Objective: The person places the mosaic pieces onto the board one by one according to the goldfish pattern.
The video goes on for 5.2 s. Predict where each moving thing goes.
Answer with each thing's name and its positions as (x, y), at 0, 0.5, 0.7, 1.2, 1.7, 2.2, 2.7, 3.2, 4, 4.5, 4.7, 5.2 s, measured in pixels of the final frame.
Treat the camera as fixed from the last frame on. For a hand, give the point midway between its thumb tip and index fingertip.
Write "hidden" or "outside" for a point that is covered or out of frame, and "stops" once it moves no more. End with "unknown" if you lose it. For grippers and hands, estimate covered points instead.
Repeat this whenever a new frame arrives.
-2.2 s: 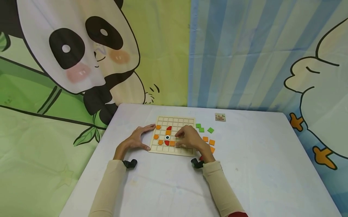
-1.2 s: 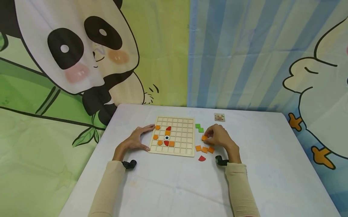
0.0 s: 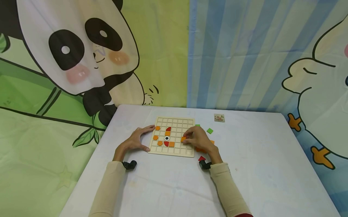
orange square tile: (184, 139) (177, 139) (176, 139) (172, 139) stops
orange square tile: (213, 142) (213, 142) (213, 142) (213, 142) (213, 142) (212, 143) (211, 143) (211, 142) (206, 137) (197, 137) (193, 137) (183, 135)
right hand: (182, 141) (175, 140) (174, 140) (170, 140) (171, 139) (195, 137) (212, 144) (212, 143) (207, 139) (198, 138) (193, 138) (182, 137)

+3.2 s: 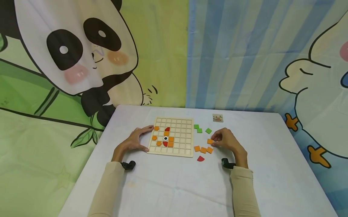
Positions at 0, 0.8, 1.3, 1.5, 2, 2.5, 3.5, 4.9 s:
orange square tile: (210, 142) (205, 137) (196, 137) (192, 137) (182, 136) (177, 134) (172, 134) (172, 134)
right hand: (211, 143) (206, 139) (197, 138) (192, 138) (181, 137) (176, 136) (172, 135) (198, 150)

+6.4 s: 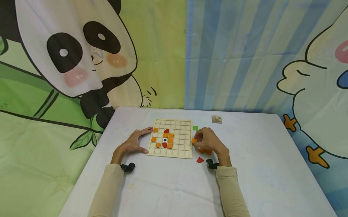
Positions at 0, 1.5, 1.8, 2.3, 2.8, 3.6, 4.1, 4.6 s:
orange square tile: (194, 140) (182, 144) (179, 146) (176, 146) stops
orange square tile: (202, 151) hidden hidden hidden hidden (202, 151) (200, 147) (199, 144)
right hand: (193, 143) (181, 147) (178, 148) (175, 148) (175, 147) (201, 151) (199, 149) (197, 146)

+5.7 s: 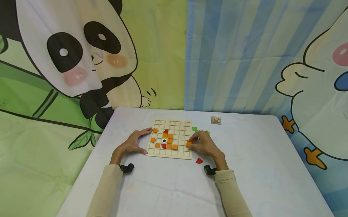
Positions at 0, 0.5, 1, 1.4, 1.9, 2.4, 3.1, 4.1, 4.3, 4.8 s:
orange square tile: (189, 143) (181, 142) (176, 141) stops
orange square tile: (209, 152) (209, 152) (209, 152) (209, 152) (209, 152) (209, 152) (208, 152) (198, 145) (197, 145) (191, 142)
right hand: (187, 146) (179, 143) (174, 143) (175, 142) (178, 142) (198, 147) (208, 153) (196, 146) (196, 146) (190, 144)

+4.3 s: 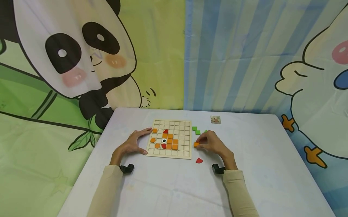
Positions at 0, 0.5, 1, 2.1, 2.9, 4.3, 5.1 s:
orange square tile: (196, 145) (191, 142) (183, 139) (177, 137) stops
red quarter-circle tile: (199, 161) (199, 161) (199, 161) (199, 161) (199, 161) (199, 153) (196, 148)
right hand: (195, 146) (189, 143) (182, 140) (176, 137) (175, 136) (197, 155) (193, 151)

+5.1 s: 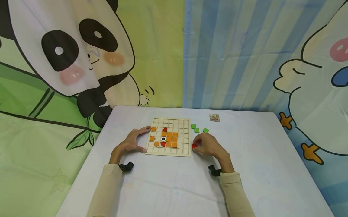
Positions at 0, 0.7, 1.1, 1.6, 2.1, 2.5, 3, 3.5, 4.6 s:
red quarter-circle tile: (195, 146) (182, 144) stops
green square tile: (206, 130) (206, 130) (206, 130) (206, 130) (206, 130) (206, 130) (206, 130) (205, 131) (189, 130)
right hand: (192, 149) (179, 147) (178, 146) (178, 146) (188, 140) (199, 135) (206, 133) (206, 132) (190, 130)

